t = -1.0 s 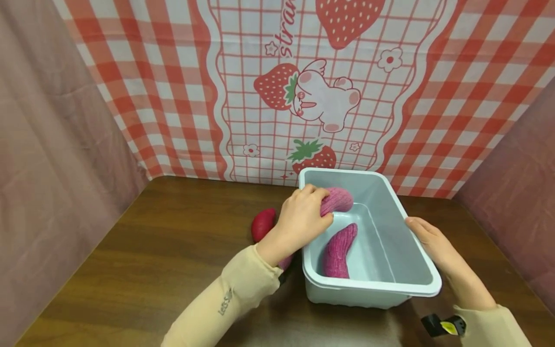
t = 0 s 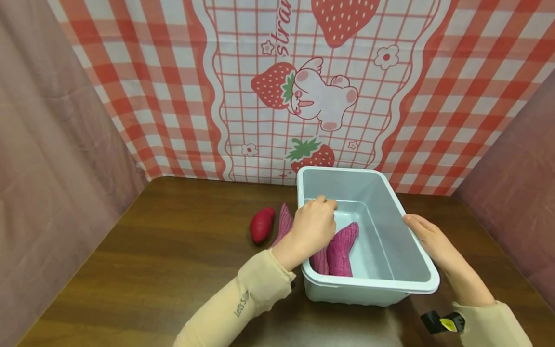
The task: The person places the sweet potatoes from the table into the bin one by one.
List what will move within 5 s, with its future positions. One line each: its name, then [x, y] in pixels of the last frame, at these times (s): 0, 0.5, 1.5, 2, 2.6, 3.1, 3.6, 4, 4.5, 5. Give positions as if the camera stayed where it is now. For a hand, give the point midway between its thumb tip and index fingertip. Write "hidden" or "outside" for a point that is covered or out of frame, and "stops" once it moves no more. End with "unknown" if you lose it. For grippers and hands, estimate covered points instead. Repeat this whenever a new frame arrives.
left hand: [336, 213] [341, 214] [341, 221] [331, 216] [319, 207] [307, 206] [292, 205] [285, 206] [281, 211] [274, 210]

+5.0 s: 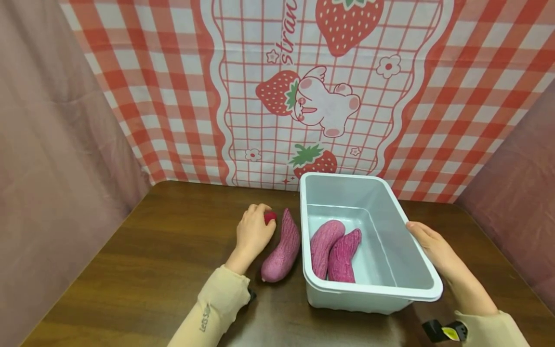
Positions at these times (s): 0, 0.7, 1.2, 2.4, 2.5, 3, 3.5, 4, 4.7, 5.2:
small red sweet potato: [268, 221] [269, 221] [269, 222] [268, 223] [268, 223] [267, 223] [265, 221] [264, 215] [268, 210] [273, 207]
left hand: [277, 214] [274, 216] [273, 216] [270, 223] [269, 223] [270, 222] [269, 218] [269, 213] [272, 206] [278, 202]

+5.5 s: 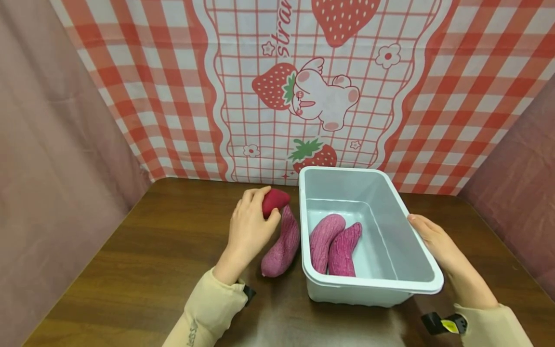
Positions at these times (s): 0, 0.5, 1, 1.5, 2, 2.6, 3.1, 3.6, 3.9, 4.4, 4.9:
small red sweet potato: [271, 201] [273, 196] [284, 197] [299, 201] [323, 218] [325, 234] [322, 240] stops
left hand: [278, 197] [280, 192] [291, 194] [306, 198] [331, 214] [338, 226] [334, 225] [315, 215] [307, 212] [291, 211] [286, 215]

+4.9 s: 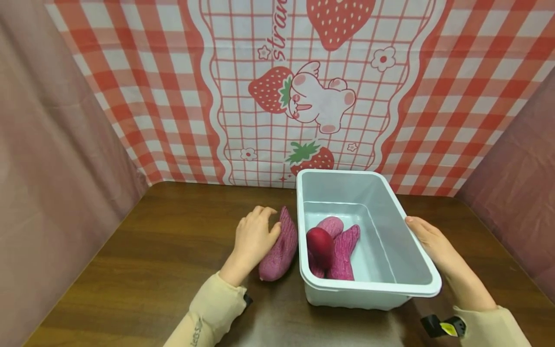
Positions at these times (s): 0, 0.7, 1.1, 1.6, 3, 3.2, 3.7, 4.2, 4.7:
large purple sweet potato with pointed tip: [283, 248] [283, 248] [283, 248] [282, 247] [279, 241] [277, 239] [277, 236] [277, 231] [277, 227]
left hand: [283, 218] [281, 223] [282, 229] [292, 239] [288, 237] [287, 233] [285, 227] [286, 223] [286, 216]

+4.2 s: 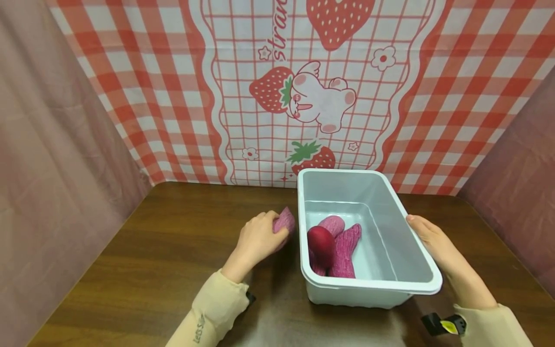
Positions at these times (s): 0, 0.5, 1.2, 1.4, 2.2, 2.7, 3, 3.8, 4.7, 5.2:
large purple sweet potato with pointed tip: [277, 228] [277, 223] [277, 217] [275, 213] [287, 208] [296, 206] [298, 206] [311, 207] [321, 204] [328, 202]
left hand: [287, 222] [287, 215] [288, 209] [286, 204] [296, 200] [304, 201] [308, 201] [320, 201] [332, 196] [339, 194]

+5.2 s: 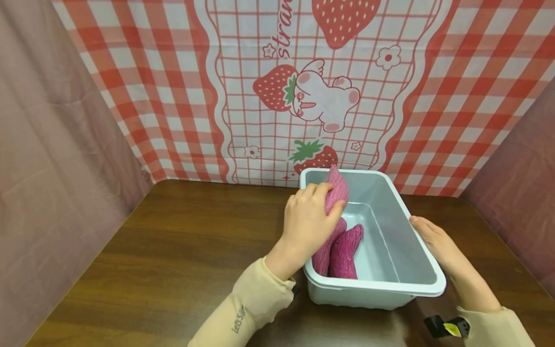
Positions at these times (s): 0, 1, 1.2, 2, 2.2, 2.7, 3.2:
large purple sweet potato with pointed tip: [331, 201] [342, 215] [344, 217] [344, 238] [344, 239] [336, 242] [334, 245]
left hand: [342, 194] [354, 212] [354, 215] [355, 225] [355, 227] [353, 222] [347, 220]

